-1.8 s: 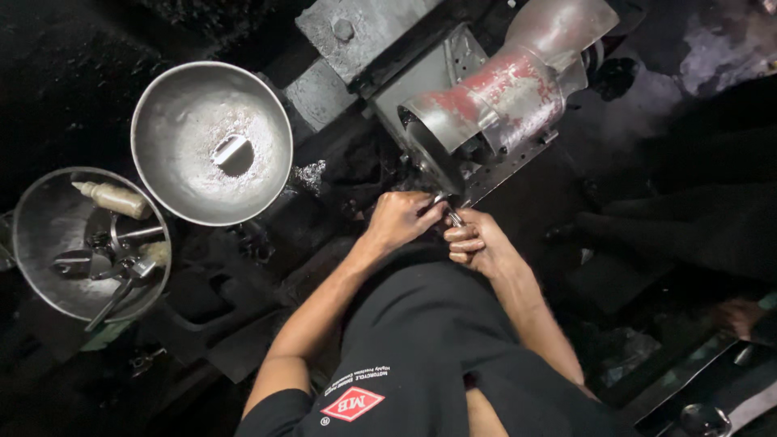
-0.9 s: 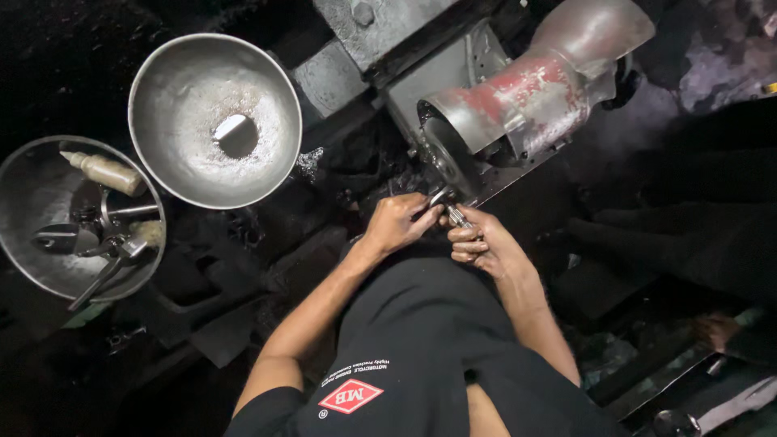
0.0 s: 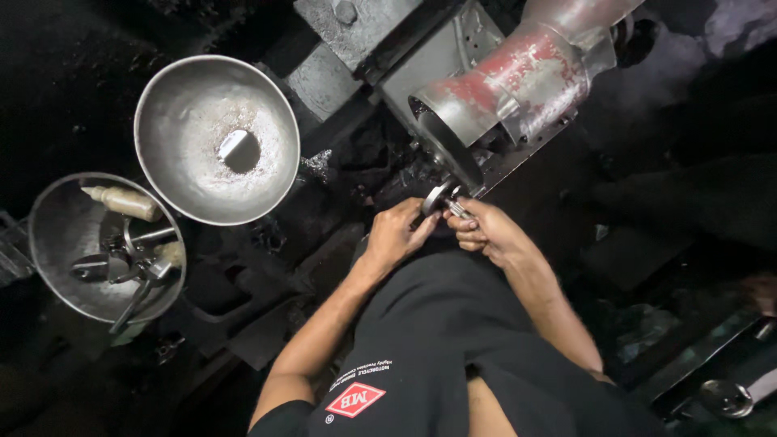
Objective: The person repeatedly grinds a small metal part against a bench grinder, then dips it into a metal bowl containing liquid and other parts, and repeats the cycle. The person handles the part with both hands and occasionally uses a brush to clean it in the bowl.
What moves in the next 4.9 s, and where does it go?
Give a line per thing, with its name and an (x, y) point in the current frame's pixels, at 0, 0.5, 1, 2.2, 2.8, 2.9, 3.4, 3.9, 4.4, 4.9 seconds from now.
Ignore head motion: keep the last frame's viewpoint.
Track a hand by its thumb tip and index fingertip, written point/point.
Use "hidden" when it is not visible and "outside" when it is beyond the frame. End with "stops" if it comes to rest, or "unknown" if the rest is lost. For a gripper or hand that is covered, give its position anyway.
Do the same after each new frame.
metal crankshaft half with splined shaft: (442, 200) (461, 200) (467, 215) (438, 197) (453, 186) (454, 189) (450, 187) (447, 187) (467, 192) (452, 204)
left hand: (437, 215)/(429, 207) (454, 210)/(443, 202) (450, 211)/(460, 201) (409, 189)/(445, 192) (432, 178)/(465, 189) (433, 186)/(463, 195) (429, 186)/(463, 195) (425, 179)/(458, 186) (442, 193)/(466, 200) (427, 202)/(454, 208)
right hand: (463, 199)/(452, 217) (476, 203)/(469, 227) (481, 220)/(486, 208) (445, 204)/(442, 202) (462, 196)/(460, 196) (460, 202)/(458, 202) (459, 198)/(456, 198) (460, 191)/(457, 184) (472, 202)/(466, 188) (465, 203)/(463, 197)

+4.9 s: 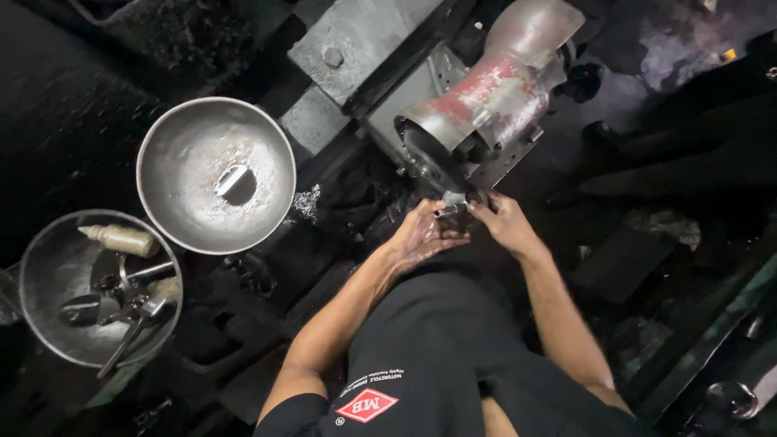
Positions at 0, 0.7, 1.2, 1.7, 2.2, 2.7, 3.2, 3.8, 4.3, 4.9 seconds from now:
metal crankshaft half with splined shaft: (460, 206) (443, 210) (459, 198) (462, 206) (465, 197) (469, 196) (474, 199) (474, 201) (475, 199) (487, 202)
left hand: (438, 204)/(461, 211) (434, 218)/(446, 217) (442, 202)/(456, 204) (444, 205)/(458, 208) (459, 205)/(460, 195) (457, 205)/(460, 201) (449, 191)/(463, 195) (449, 185)/(467, 192) (453, 180)/(470, 186) (465, 190)/(484, 200)
right hand: (472, 204)/(468, 200) (455, 214)/(450, 205) (466, 202)/(465, 193) (464, 208)/(462, 202) (475, 201)/(475, 189) (476, 199)/(476, 185) (479, 201)/(479, 182) (480, 200)/(482, 177) (484, 202)/(489, 182) (492, 216)/(496, 198)

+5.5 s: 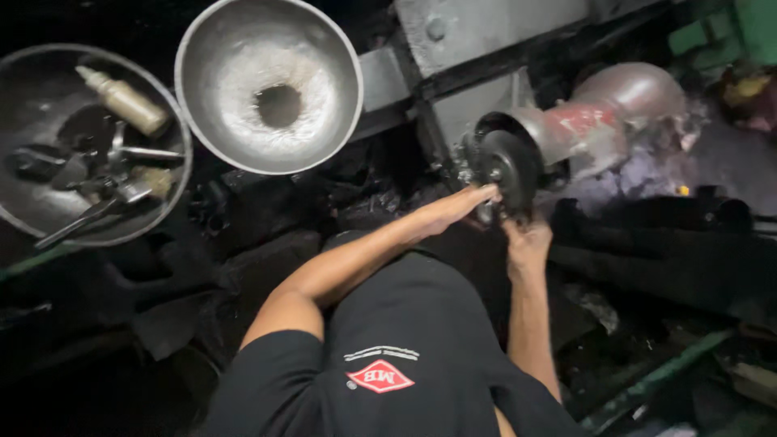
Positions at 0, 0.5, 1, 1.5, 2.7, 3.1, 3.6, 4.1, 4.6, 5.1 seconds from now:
metal crankshaft half with splined shaft: (499, 209) (489, 219) (493, 208) (482, 201) (491, 210) (483, 213) (484, 204) (481, 216) (472, 211) (468, 204)
left hand: (491, 192)/(500, 208) (483, 191)/(497, 209) (483, 190)/(494, 202) (474, 183)/(486, 192) (477, 197)/(483, 196) (472, 200)/(476, 195) (473, 192)/(479, 198) (473, 204)/(482, 216) (461, 195)/(474, 201) (452, 192)/(466, 202)
right hand: (497, 227)/(505, 215) (494, 216)/(505, 205) (500, 214)/(512, 196) (486, 215)/(498, 191) (488, 224)/(503, 197) (491, 222)/(506, 192) (490, 220)/(499, 196) (486, 228)/(493, 203) (474, 220)/(485, 197) (471, 219)/(478, 200)

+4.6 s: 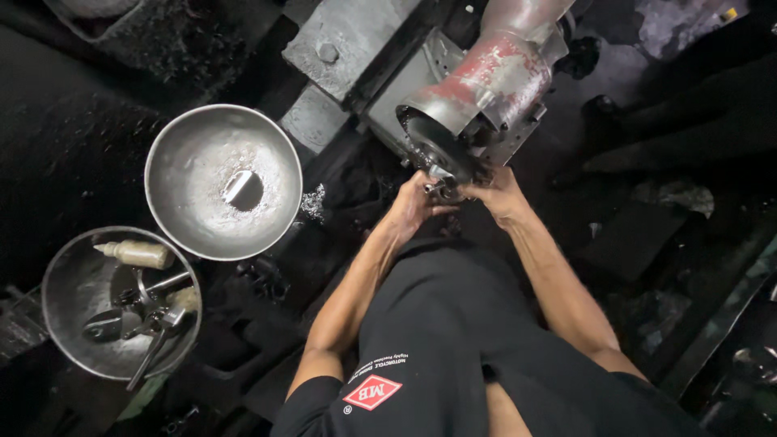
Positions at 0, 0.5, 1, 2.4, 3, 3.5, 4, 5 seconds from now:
metal crankshaft half with splined shaft: (454, 186) (448, 181) (450, 176) (449, 183) (445, 187) (453, 183) (463, 177) (470, 174)
right hand: (460, 193)/(461, 166) (456, 194)/(455, 172) (462, 199)/(460, 176) (456, 189)/(457, 183) (449, 191)/(447, 178) (456, 189)/(454, 179) (465, 189)/(463, 182) (474, 199)/(471, 175)

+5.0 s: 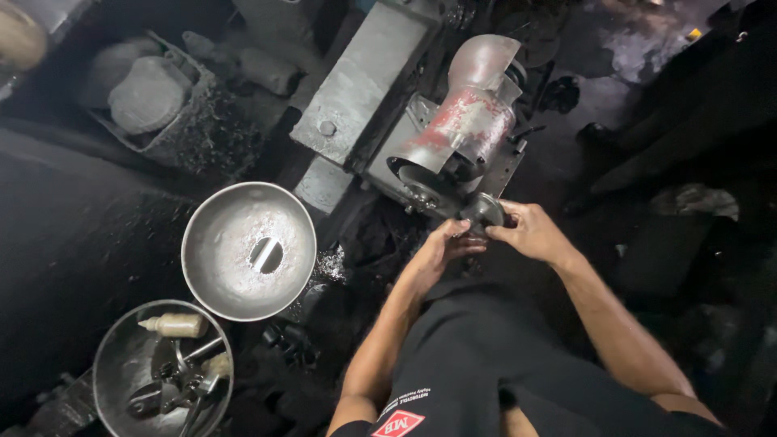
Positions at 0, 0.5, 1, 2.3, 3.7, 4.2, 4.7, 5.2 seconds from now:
metal crankshaft half with splined shaft: (483, 214) (468, 207) (479, 224) (539, 232) (509, 220) (488, 212) (501, 216) (486, 216)
left hand: (463, 223)/(475, 224) (441, 218)/(462, 216) (458, 224)/(477, 228) (488, 265)/(503, 228) (493, 224)/(503, 227) (465, 206)/(495, 211) (490, 217)/(489, 212) (466, 216)/(489, 220)
right hand: (491, 235)/(485, 214) (475, 222)/(471, 202) (486, 235)/(484, 220) (554, 237)/(537, 223) (519, 227)/(512, 208) (495, 213)/(491, 194) (509, 224)/(504, 207) (494, 222)/(493, 215)

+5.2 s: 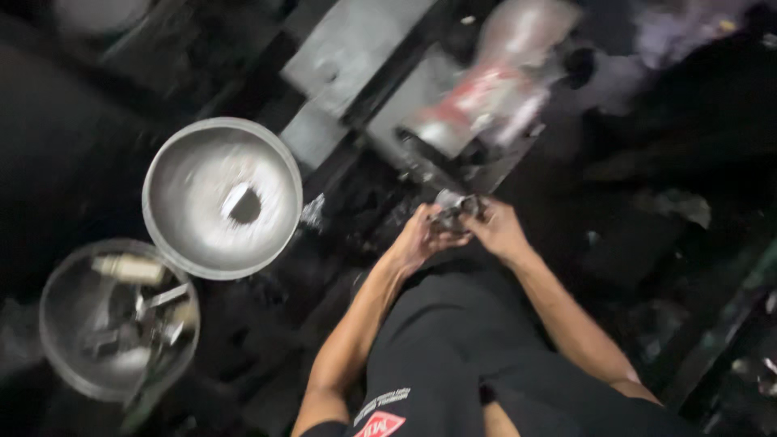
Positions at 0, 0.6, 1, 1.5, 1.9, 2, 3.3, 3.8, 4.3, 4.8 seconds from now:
metal crankshaft half with splined shaft: (455, 210) (436, 198) (440, 193) (465, 186) (475, 191) (480, 194) (499, 196) (494, 197) (473, 199) (498, 218)
left hand: (434, 207)/(458, 214) (408, 193)/(441, 199) (394, 191)/(428, 197) (423, 181)/(462, 186) (437, 183)/(476, 192) (449, 189)/(478, 197) (474, 194)/(499, 196) (480, 203)/(487, 186) (439, 184)/(480, 187) (463, 218)/(491, 204)
right hand: (463, 218)/(463, 209) (443, 208)/(439, 185) (442, 204)/(443, 196) (468, 193)/(469, 183) (478, 200)/(483, 180) (484, 204)/(492, 182) (490, 205)/(491, 194) (490, 208)/(477, 195) (475, 207)/(475, 190) (489, 230)/(499, 201)

